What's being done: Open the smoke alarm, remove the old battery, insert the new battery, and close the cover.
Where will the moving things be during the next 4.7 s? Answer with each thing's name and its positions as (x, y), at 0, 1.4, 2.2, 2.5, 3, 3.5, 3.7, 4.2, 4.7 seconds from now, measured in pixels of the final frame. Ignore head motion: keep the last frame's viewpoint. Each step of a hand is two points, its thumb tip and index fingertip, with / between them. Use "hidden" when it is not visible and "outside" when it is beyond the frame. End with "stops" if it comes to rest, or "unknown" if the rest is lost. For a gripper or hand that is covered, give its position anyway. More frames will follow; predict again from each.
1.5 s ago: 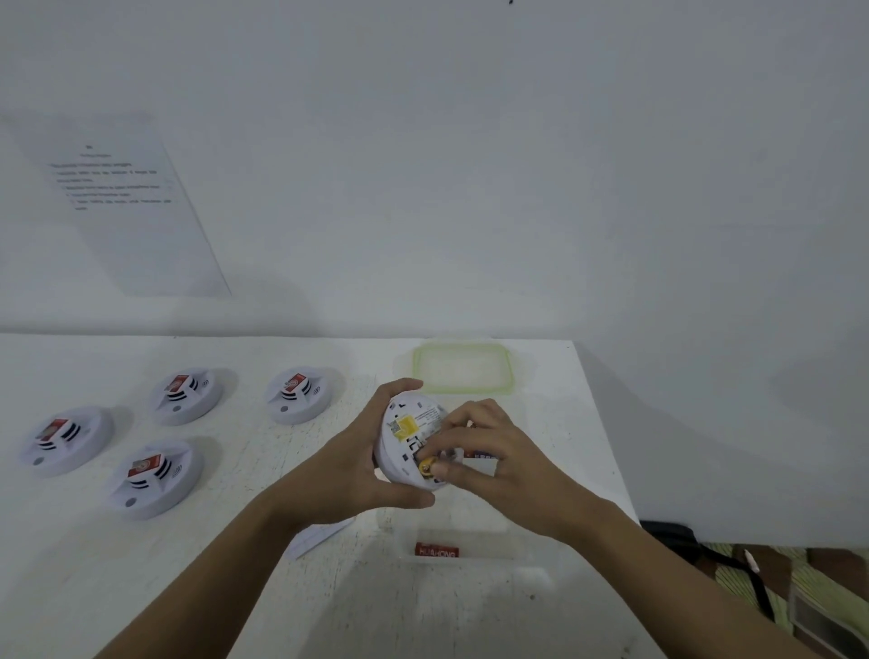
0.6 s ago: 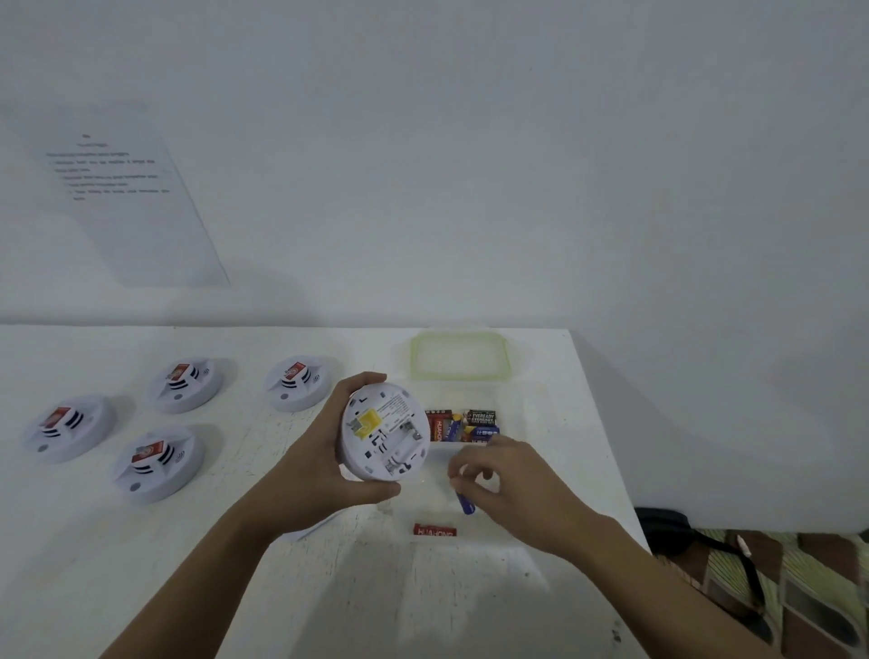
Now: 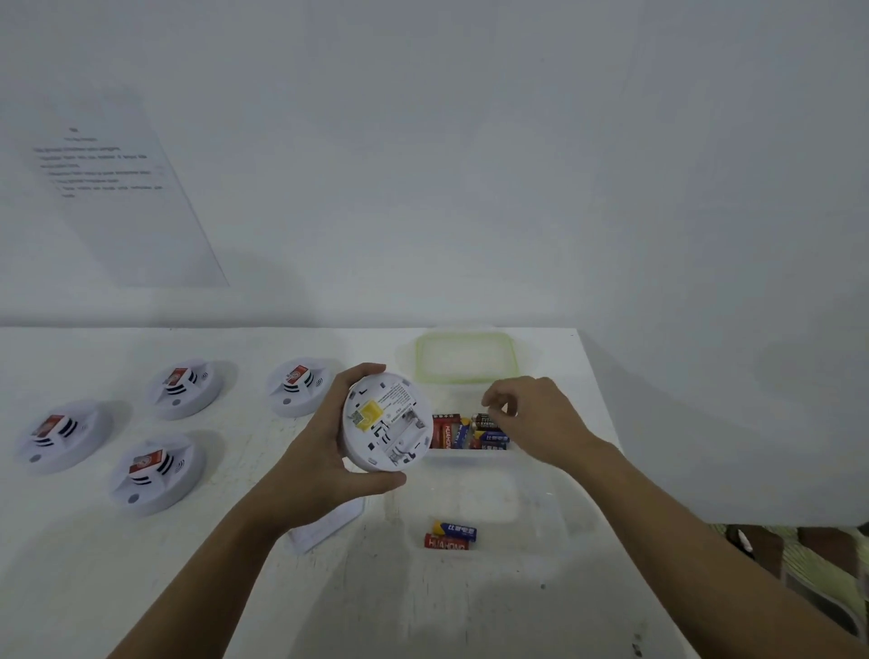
white round smoke alarm: (387, 423) (406, 413) (417, 416) (411, 408) (377, 395) (383, 398) (387, 399) (405, 408) (421, 419)
blue and yellow battery: (462, 435) (448, 410) (439, 434) (433, 423) (397, 409) (399, 411) (403, 411) (424, 422) (428, 431)
red battery: (447, 433) (447, 433) (447, 433) (447, 433) (447, 433) (437, 430) (443, 426) (452, 373) (442, 395)
left hand: (405, 483)/(385, 375) (430, 466)/(404, 368) (445, 467)/(412, 369) (435, 459)/(407, 364) (400, 446)/(374, 354) (402, 444)/(379, 355) (406, 445)/(383, 355) (425, 457)/(404, 367) (446, 469)/(428, 375)
right hand: (496, 407)/(483, 405) (456, 409)/(446, 396) (456, 420)/(449, 408) (463, 412)/(443, 404) (462, 418)/(457, 419) (440, 446)/(447, 431) (445, 445)/(444, 425) (458, 374)/(464, 361) (434, 435)/(433, 420)

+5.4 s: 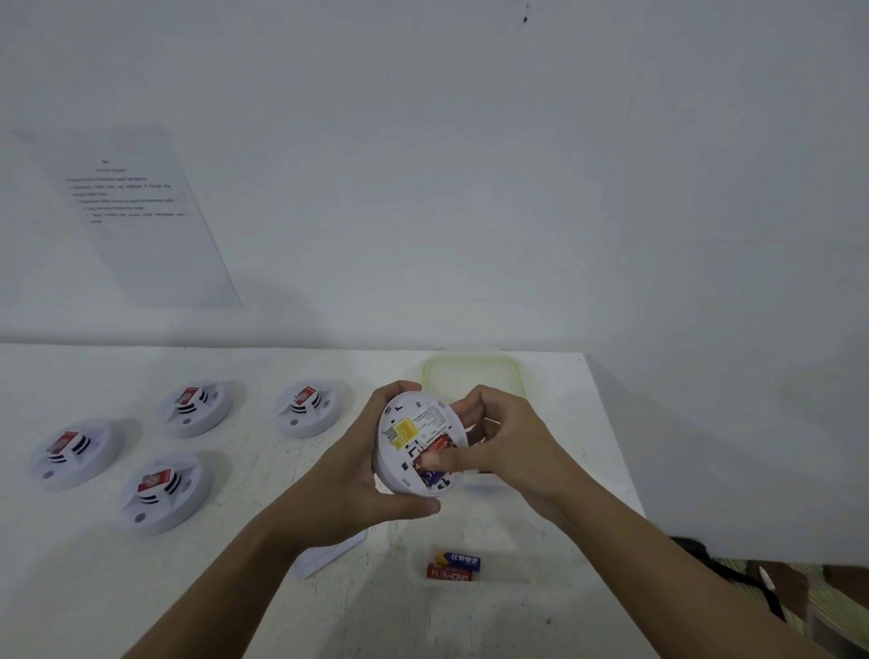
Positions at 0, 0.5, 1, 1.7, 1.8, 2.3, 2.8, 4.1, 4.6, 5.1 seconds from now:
white round smoke alarm: (420, 443) (401, 439) (253, 451) (228, 459) (230, 458) (257, 455) (267, 446) (256, 443) (255, 434) (257, 434)
white plastic cover plate: (330, 549) (330, 549) (330, 549) (341, 497) (340, 457) (284, 404) (270, 429) (269, 441) (270, 431) (266, 431)
blue and yellow battery: (437, 473) (418, 463) (276, 470) (245, 479) (247, 478) (276, 473) hidden hidden hidden hidden
red battery: (432, 454) (411, 447) (263, 458) (232, 468) (235, 466) (263, 462) hidden hidden hidden hidden
left hand: (437, 503)/(424, 392) (419, 497)/(401, 385) (269, 515)/(259, 403) (237, 520)/(236, 413) (241, 516)/(236, 410) (273, 509)/(265, 410) (274, 496)/(266, 413) (279, 492)/(273, 391) stops
right hand: (425, 463)/(448, 427) (411, 446)/(425, 415) (339, 465)/(338, 460) (332, 510)/(338, 492) (335, 470)/(343, 478) (288, 412)/(263, 391) (241, 454)/(254, 406) (229, 431)/(274, 402) (238, 449)/(272, 396) (228, 440)/(276, 404)

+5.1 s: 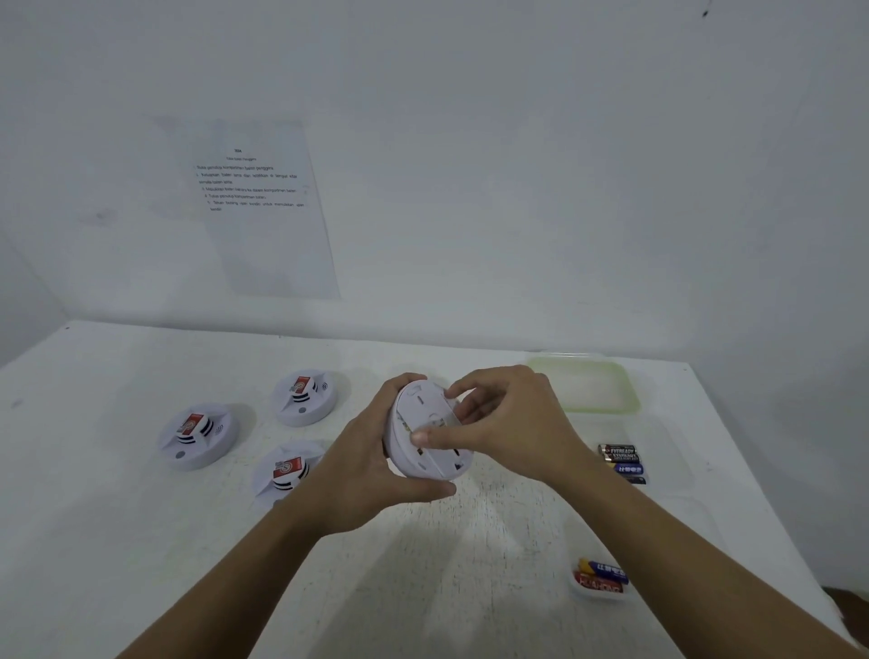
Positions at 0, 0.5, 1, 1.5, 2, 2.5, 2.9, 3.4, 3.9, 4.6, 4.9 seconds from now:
white round smoke alarm: (428, 431) (418, 421) (420, 433) (403, 434) (390, 445) (392, 461) (400, 472) (399, 469) (399, 469) (404, 471) (407, 468)
left hand: (452, 484)/(435, 386) (443, 479)/(414, 377) (437, 481)/(408, 397) (405, 489)/(391, 405) (385, 474)/(370, 402) (392, 493)/(393, 421) (399, 508)/(398, 436) (397, 505)/(394, 435) (396, 503)/(394, 434) (401, 505)/(395, 427) (402, 505)/(396, 427)
right hand: (416, 436)/(444, 402) (438, 397)/(427, 386) (457, 416)/(439, 398) (440, 429)/(427, 394) (399, 474)/(423, 411) (396, 515)/(408, 427) (401, 523)/(415, 434) (403, 521)/(414, 430) (406, 511)/(415, 429) stops

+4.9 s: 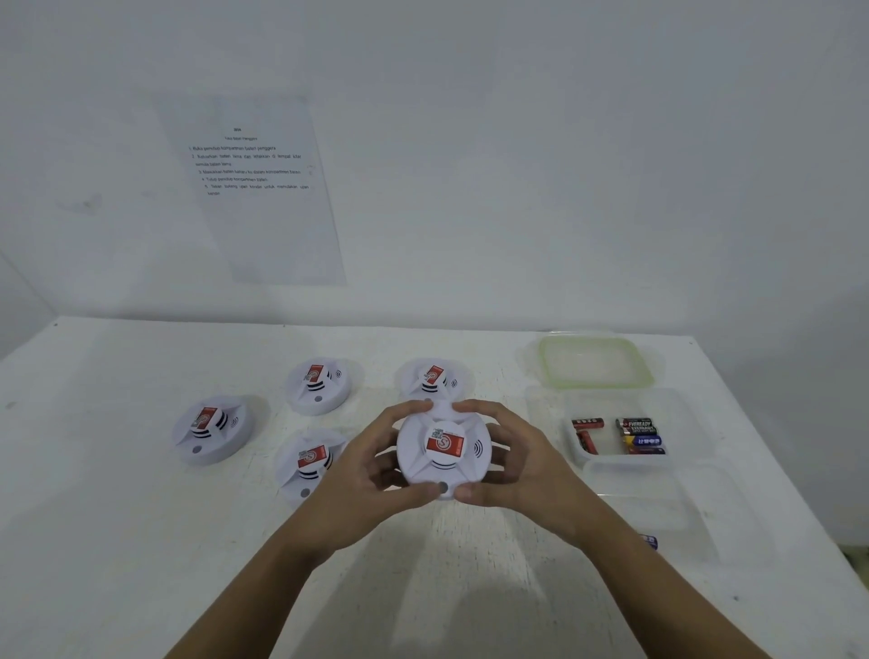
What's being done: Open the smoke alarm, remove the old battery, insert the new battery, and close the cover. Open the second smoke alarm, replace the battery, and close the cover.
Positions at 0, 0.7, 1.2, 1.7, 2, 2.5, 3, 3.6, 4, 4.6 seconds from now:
white round smoke alarm: (444, 450) (447, 464) (446, 477) (445, 475) (444, 480) (436, 481) (436, 477) (436, 490) stops
left hand: (442, 486)/(428, 409) (445, 505)/(435, 427) (445, 518)/(433, 441) (441, 514)/(428, 435) (447, 524)/(427, 441) (439, 512)/(422, 446) (430, 514)/(428, 444) (402, 419)/(401, 396) (434, 382)/(427, 361) (433, 385)/(431, 352)
right hand: (451, 491)/(452, 411) (453, 507)/(455, 429) (450, 518)/(454, 445) (451, 521)/(457, 445) (443, 523)/(450, 448) (436, 516)/(453, 449) (434, 518)/(449, 452) (458, 405)/(464, 395) (471, 379)/(467, 369) (454, 374)/(452, 355)

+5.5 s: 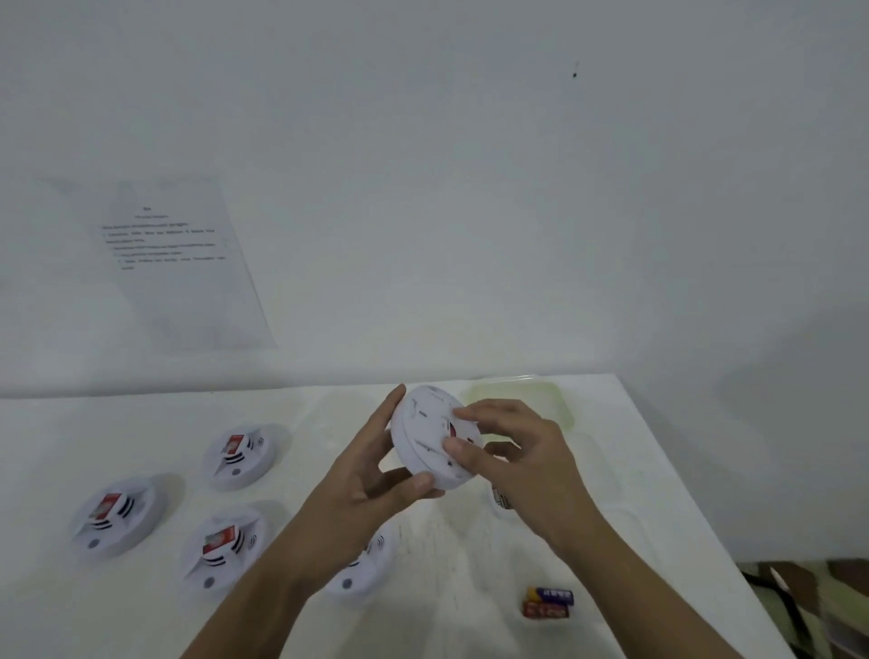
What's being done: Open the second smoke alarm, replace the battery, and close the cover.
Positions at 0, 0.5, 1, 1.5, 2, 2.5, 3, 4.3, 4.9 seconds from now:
white round smoke alarm: (434, 438) (466, 463) (472, 467) (457, 471) (451, 468) (432, 481) (424, 501) (345, 550) (374, 524)
white plastic cover plate: (441, 432) (473, 460) (480, 465) (464, 466) (460, 462) (445, 471) (440, 471) (421, 605) (433, 644)
blue and yellow battery: hidden hidden hidden hidden hidden hidden hidden (363, 575) (394, 551)
red battery: hidden hidden hidden hidden hidden hidden hidden (356, 558) (384, 533)
left hand: (427, 482)/(408, 392) (497, 526)/(445, 416) (502, 528)/(460, 415) (487, 524)/(460, 418) (476, 520)/(453, 412) (463, 532)/(440, 427) (455, 551)/(436, 433) (368, 618)/(340, 506) (391, 595)/(364, 476)
right hand: (449, 443)/(453, 413) (474, 472)/(489, 430) (474, 469)/(482, 422) (444, 478)/(464, 426) (439, 483)/(453, 425) (428, 486)/(444, 443) (431, 503)/(429, 452) (429, 567)/(419, 561) (445, 503)/(438, 500)

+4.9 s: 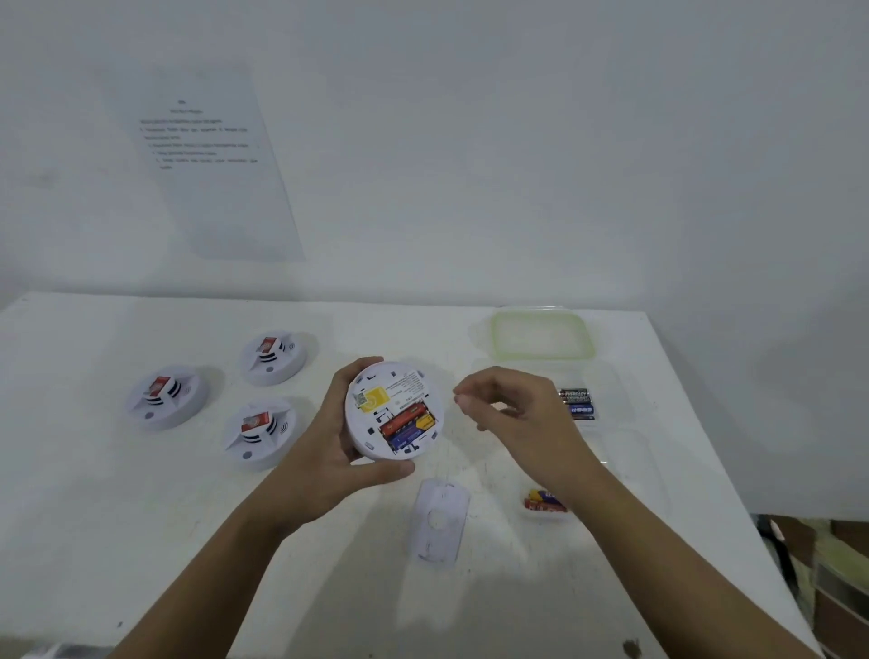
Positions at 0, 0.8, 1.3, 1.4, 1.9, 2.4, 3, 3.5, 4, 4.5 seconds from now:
white round smoke alarm: (394, 412) (533, 380) (552, 380) (552, 380) (544, 389) (525, 398) (507, 407) (528, 395) (535, 395) (537, 400)
blue and yellow battery: (411, 431) (559, 398) (573, 403) (573, 402) (567, 407) (580, 409) (572, 474) (583, 468) stops
red battery: (403, 419) (544, 388) (560, 390) (561, 390) (555, 397) (534, 406) (516, 415) (541, 402) (545, 403) (548, 411)
left hand: (407, 470)/(387, 369) (556, 433)/(534, 335) (574, 434)/(550, 334) (574, 434)/(553, 334) (567, 443)/(544, 347) (543, 453)/(521, 357) (525, 465)/(503, 367) (550, 450)/(527, 353) (558, 449)/(531, 353) (558, 450)/(540, 358)
right hand: (461, 399)/(455, 396) (539, 414)/(563, 386) (562, 395)/(575, 397) (563, 394)/(575, 396) (563, 396)/(578, 393) (573, 412)/(583, 403) (561, 434)/(557, 433) (558, 402)/(550, 388) (536, 418)/(554, 391) (539, 422)/(543, 396)

